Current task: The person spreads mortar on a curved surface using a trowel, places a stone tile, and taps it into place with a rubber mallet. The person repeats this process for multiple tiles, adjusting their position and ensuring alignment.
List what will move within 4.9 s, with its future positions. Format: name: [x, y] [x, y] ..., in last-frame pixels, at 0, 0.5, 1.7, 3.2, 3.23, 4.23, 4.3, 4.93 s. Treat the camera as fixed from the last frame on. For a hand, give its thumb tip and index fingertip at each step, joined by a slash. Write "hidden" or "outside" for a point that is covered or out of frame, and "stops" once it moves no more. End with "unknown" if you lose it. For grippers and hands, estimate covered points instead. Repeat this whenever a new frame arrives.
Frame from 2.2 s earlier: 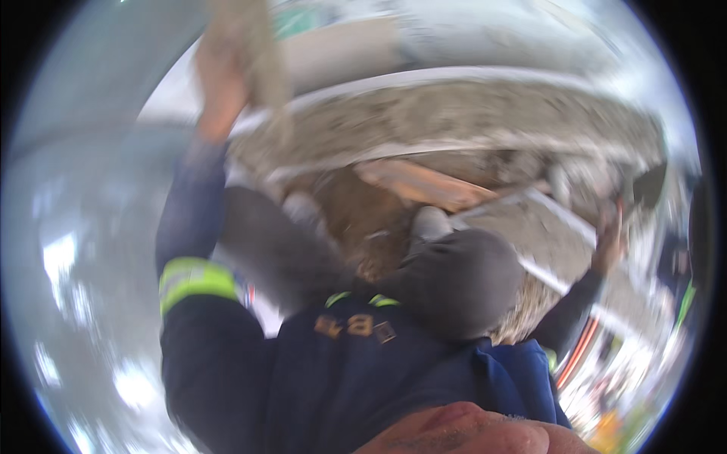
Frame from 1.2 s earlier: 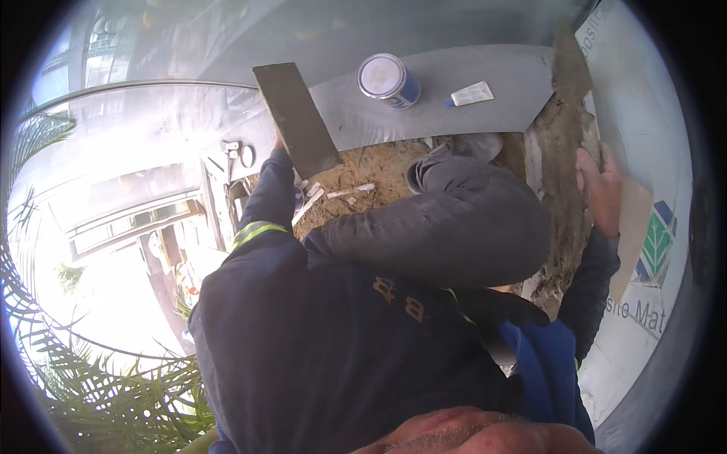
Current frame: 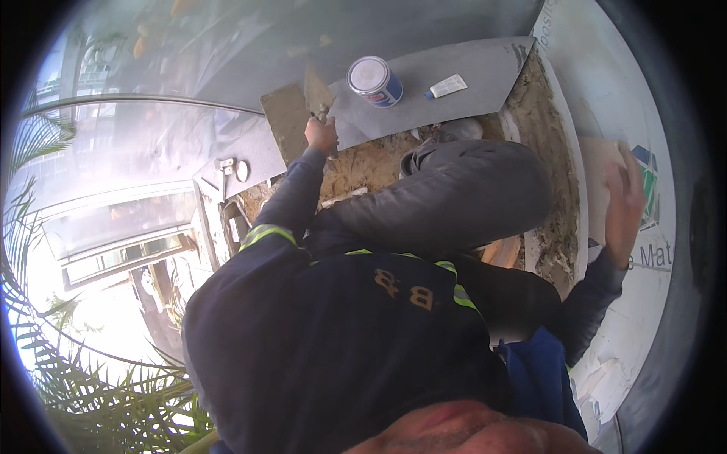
pointed trowel: [317, 94] [334, 139] hidden hidden hidden hidden hidden hidden
long dark gray stone tile: hidden hidden [431, 379] [443, 388] [444, 388] [461, 389] [466, 386] [530, 318]
left hand: [332, 116]/[325, 123] [319, 122]/[311, 127] [473, 274]/[470, 268] [469, 288]/[462, 285] [471, 289]/[462, 285] [502, 283]/[488, 267] [505, 282]/[491, 265] [569, 242]/[560, 221]
right hand: [612, 164]/[621, 146] [547, 341]/[550, 339] [417, 355]/[424, 351] [420, 375]/[422, 372] [421, 377]/[423, 373] [461, 373]/[470, 364] [464, 373]/[472, 365] [494, 368]/[492, 351]

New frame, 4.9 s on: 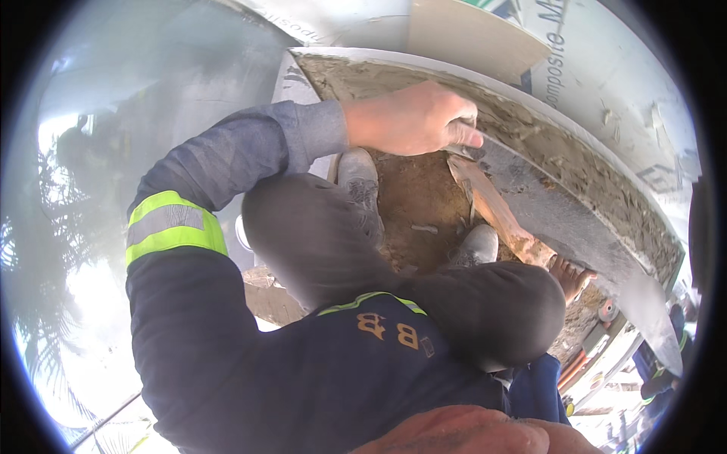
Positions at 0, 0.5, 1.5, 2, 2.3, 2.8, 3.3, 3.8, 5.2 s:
long dark gray stone tile: [562, 216] [563, 171] [490, 137] [472, 125] [469, 128] [468, 129] [467, 128] [469, 124] [461, 148]
left hand: [481, 143]/[458, 136] [415, 30]/[389, 43] [331, 43]/[327, 49] [317, 47]/[311, 52] [314, 46]/[310, 51] [319, 47]/[317, 49] [314, 50]/[311, 45] [309, 54]/[305, 46] [306, 52]/[300, 60]
right hand: [594, 273]/[580, 258] [575, 232]/[555, 226] [487, 171]/[467, 178] [457, 150]/[443, 158] [451, 148]/[436, 157] [450, 144]/[435, 151] [446, 140]/[433, 151] [435, 148]/[427, 165] [416, 96]/[423, 60]

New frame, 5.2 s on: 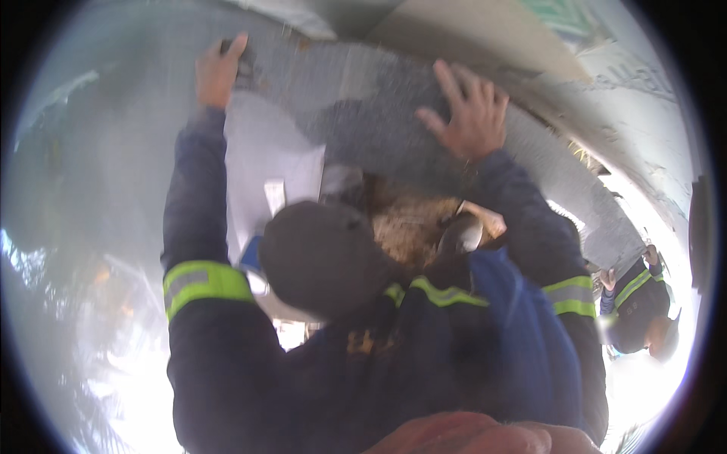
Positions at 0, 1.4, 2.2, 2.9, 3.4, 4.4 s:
long dark gray stone tile: [454, 142] [427, 115] [468, 148] [508, 140] stops
left hand: [250, 36]/[239, 41] [316, 31]/[287, 19] [401, 31]/[347, 6] [402, 58]/[401, 46] [397, 52]/[395, 42] [526, 114]/[531, 96]
right hand: [423, 110]/[439, 63] [438, 111]/[461, 63] [431, 113]/[456, 65] [451, 102]/[473, 66] [532, 110]/[531, 84] [583, 144]/[582, 133]

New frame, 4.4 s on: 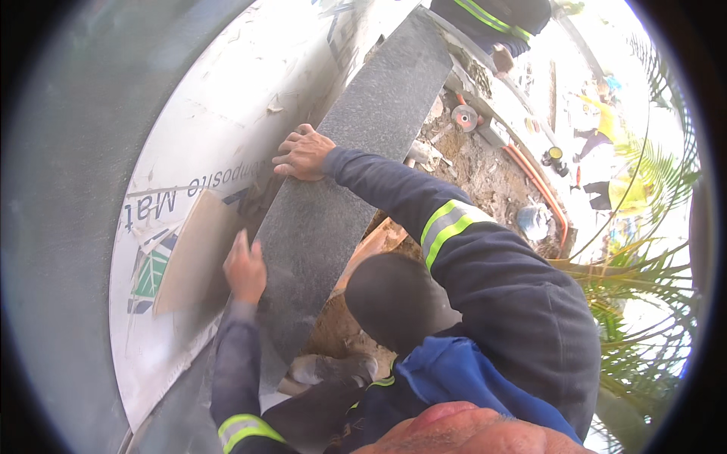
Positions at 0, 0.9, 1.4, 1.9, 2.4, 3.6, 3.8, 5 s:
left hand: [253, 247]/[242, 235] [263, 229]/[261, 226] [336, 119]/[322, 115] [350, 78]/[339, 96] [356, 78]/[347, 91] [365, 73]/[357, 85] [368, 74]/[358, 86] [313, 222]/[284, 215]
right hand: [278, 173]/[277, 162] [535, 252]/[542, 226] [447, 104]/[455, 99] [405, 50]/[409, 27] [404, 55]/[405, 29] [414, 62]/[406, 38] [403, 62]/[398, 38] [360, 157]/[323, 133]

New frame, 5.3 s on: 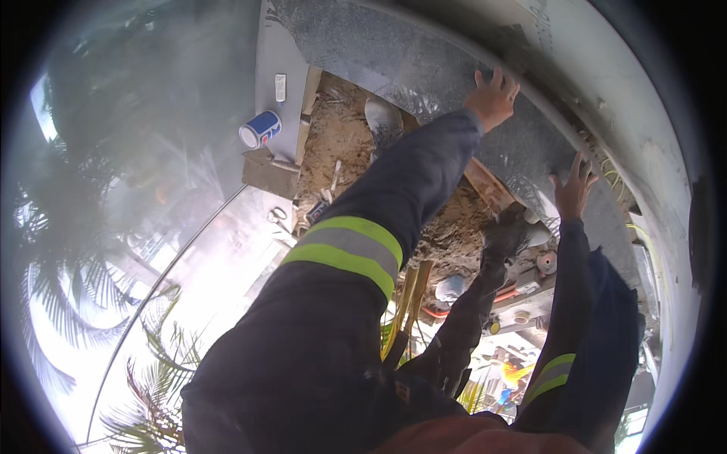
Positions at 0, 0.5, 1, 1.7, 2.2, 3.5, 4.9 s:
rubber mallet: hidden hidden hidden hidden hidden outside [297, 445]
orange wooden plank: [488, 187] [488, 187] [488, 187] [474, 168] [419, 181] hidden hidden
left hand: [500, 101]/[514, 83] [390, 154]/[388, 146] [360, 230]/[363, 229] [343, 240]/[343, 231] [318, 215]/[314, 208] [215, 133]/[225, 128] [24, 304]/[19, 257]
right hand: [555, 174]/[580, 151] [487, 135]/[505, 110] [472, 225]/[483, 206] [535, 203]/[531, 204] [504, 208]/[498, 213] [464, 309]/[461, 288] [429, 367]/[422, 356]

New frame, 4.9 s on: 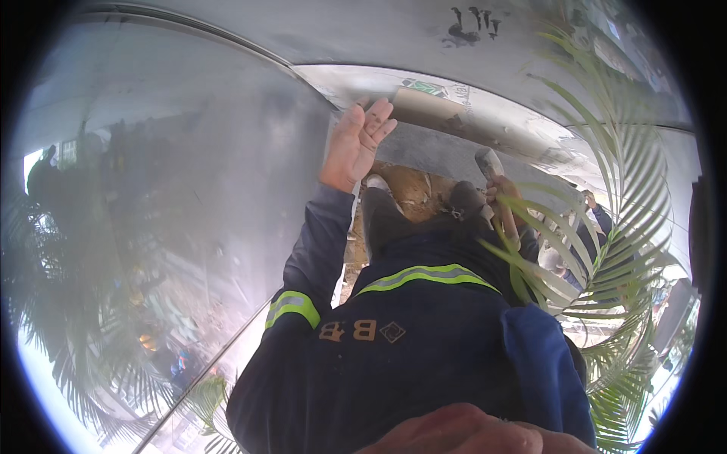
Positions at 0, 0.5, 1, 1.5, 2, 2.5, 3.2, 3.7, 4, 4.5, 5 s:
rubber mallet: [492, 170] [436, 130] [385, 127] [387, 132] [376, 126] stops
left hand: [358, 107]/[369, 98] [327, 110]/[331, 109] [330, 109]/[326, 104] [362, 145]/[351, 130] [370, 154]/[354, 133] stops
right hand: [499, 175]/[496, 180] [435, 148]/[436, 147] [402, 140]/[397, 131] [400, 140]/[403, 138] [388, 133]/[394, 130] stops

